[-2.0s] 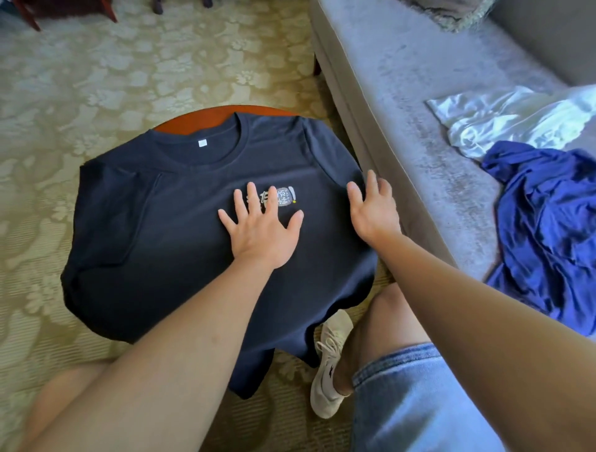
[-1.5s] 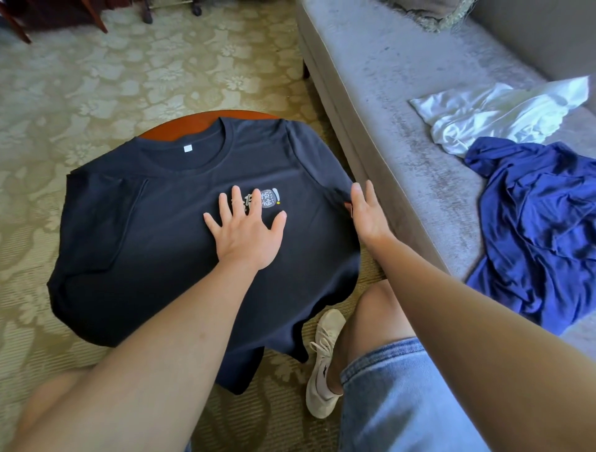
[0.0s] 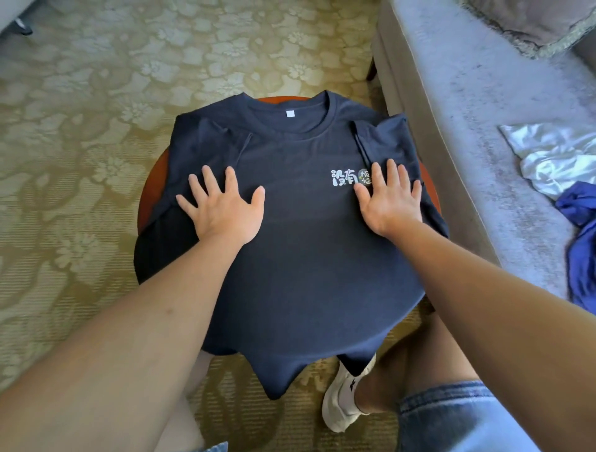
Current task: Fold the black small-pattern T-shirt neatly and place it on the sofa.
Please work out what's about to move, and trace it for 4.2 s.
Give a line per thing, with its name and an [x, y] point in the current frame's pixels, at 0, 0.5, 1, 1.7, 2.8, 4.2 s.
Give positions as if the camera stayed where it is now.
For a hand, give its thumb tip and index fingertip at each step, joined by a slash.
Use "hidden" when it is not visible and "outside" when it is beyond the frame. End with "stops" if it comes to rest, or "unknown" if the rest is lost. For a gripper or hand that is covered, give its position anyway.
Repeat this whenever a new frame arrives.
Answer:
black T-shirt with small print: [293, 228] [293, 230] [299, 226] [301, 223] [323, 341] [296, 300]
left hand: [258, 188]/[226, 167] [188, 238]/[126, 221] [142, 182]/[166, 164] [184, 262]/[131, 239] outside outside/[25, 279]
right hand: [358, 184]/[377, 163] [422, 237]/[449, 232] [444, 158]/[429, 141] [428, 242]/[439, 235] outside outside

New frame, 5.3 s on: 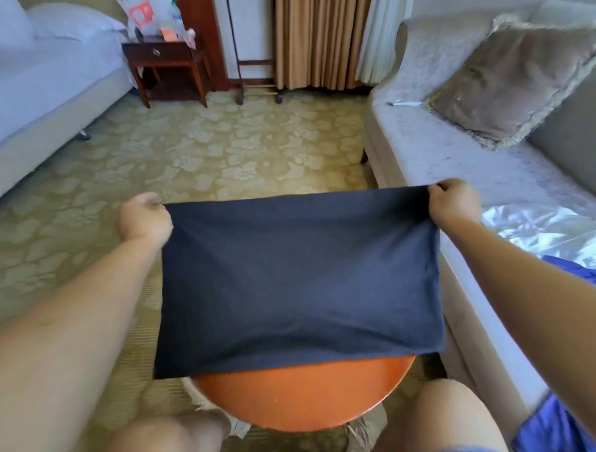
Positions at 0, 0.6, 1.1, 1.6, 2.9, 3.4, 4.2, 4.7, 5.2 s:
black T-shirt with small print: [300, 280] [298, 281] [298, 281] [304, 282] [281, 280] [326, 285] [294, 276] stops
left hand: [158, 210]/[156, 196] [239, 259]/[226, 248] [224, 300]/[194, 283] [221, 299]/[170, 282] [199, 260]/[203, 232] [350, 282]/[349, 262] [269, 311]/[254, 278] [270, 309]/[250, 274] [275, 311]/[246, 261]
right hand: [434, 187]/[430, 197] [335, 266]/[346, 247] [340, 297]/[357, 275] [341, 297]/[357, 275] [326, 285]/[344, 267] [396, 284]/[383, 286] [298, 292]/[307, 263] [285, 294]/[283, 266] [319, 287]/[326, 276]

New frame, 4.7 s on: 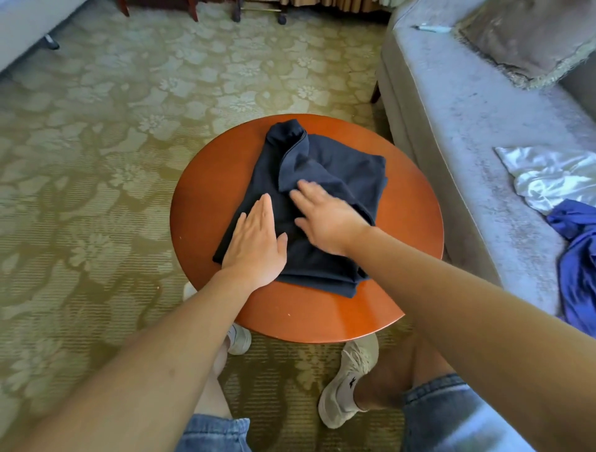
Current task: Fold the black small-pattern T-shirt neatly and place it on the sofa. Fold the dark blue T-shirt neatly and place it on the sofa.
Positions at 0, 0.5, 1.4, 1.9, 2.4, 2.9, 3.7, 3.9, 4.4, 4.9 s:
black T-shirt with small print: [303, 207] [306, 207] [298, 241] [304, 265] [416, 250] outside outside stops
dark blue T-shirt: [577, 261] [577, 261] [577, 261] [577, 261] [577, 261] [577, 261] [577, 261] [577, 261] [587, 310] [573, 286]
left hand: [282, 229]/[261, 190] [287, 232]/[256, 177] [245, 230]/[211, 190] [237, 240]/[247, 199] [404, 210]/[408, 151] outside outside outside/[578, 287] [543, 295]/[525, 269] outside
right hand: [299, 216]/[296, 186] [336, 211]/[342, 202] [372, 222]/[412, 216] [407, 274]/[436, 237] outside unknown

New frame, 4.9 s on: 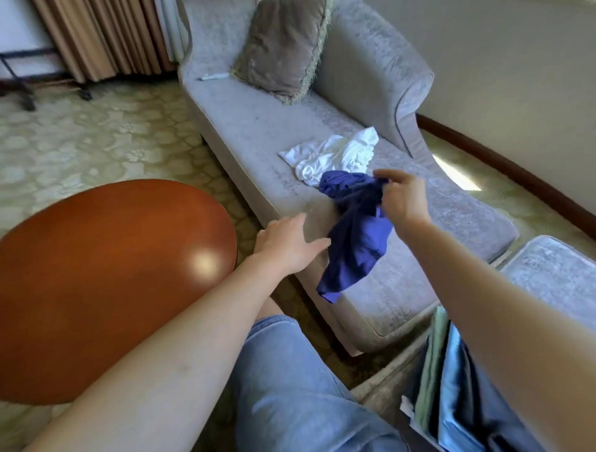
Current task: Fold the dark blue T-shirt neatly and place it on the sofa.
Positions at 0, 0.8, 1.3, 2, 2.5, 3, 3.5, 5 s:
dark blue T-shirt: [359, 224] [169, 150] [153, 260] [157, 259] [147, 276] [143, 272] [146, 279] [208, 268]
left hand: [330, 237]/[303, 210] outside outside outside outside outside outside [67, 323]/[45, 311]
right hand: [391, 193]/[371, 176] outside outside/[1, 270] [99, 225]/[86, 218] [107, 202]/[84, 209] [50, 226]/[39, 202] [67, 246]/[66, 259] [169, 201]/[162, 192]

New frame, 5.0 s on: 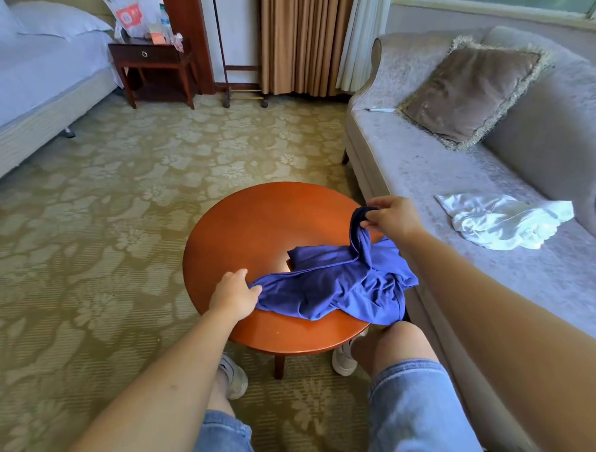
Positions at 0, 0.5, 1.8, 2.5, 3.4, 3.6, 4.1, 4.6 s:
dark blue T-shirt: [340, 280] [339, 276] [340, 238] [301, 102] [330, 193] [344, 197] [325, 167] [274, 140]
left hand: [258, 283]/[243, 267] [245, 273]/[243, 273] unknown

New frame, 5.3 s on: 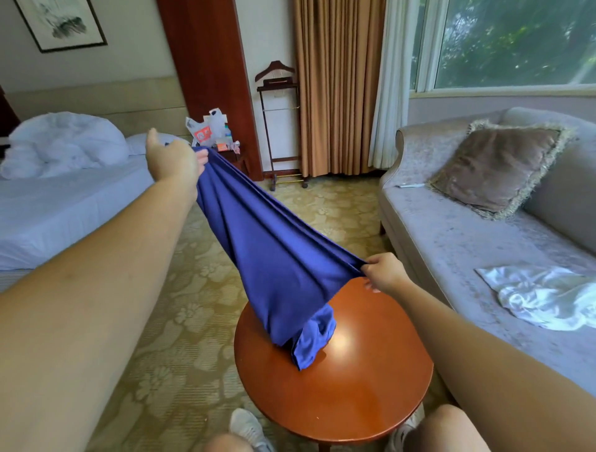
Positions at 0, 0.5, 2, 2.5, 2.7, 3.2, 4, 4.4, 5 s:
dark blue T-shirt: [279, 261] [303, 264] [315, 247] [319, 249] [329, 282] [322, 227] [324, 321] [334, 368] [334, 368]
left hand: [170, 154]/[151, 133] [195, 189]/[195, 178] [168, 138]/[172, 142] outside [139, 74]/[129, 63] [195, 85]/[188, 71] [230, 379]/[239, 365] [279, 359]/[265, 345] [307, 331]/[291, 313]
right hand: [368, 271]/[363, 278] [390, 221]/[386, 203] [463, 121]/[459, 107] [548, 23]/outside [500, 73]/[494, 67] [391, 50]/[382, 39] [468, 313]/[468, 322] [412, 330]/[406, 337] [348, 323]/[359, 306]

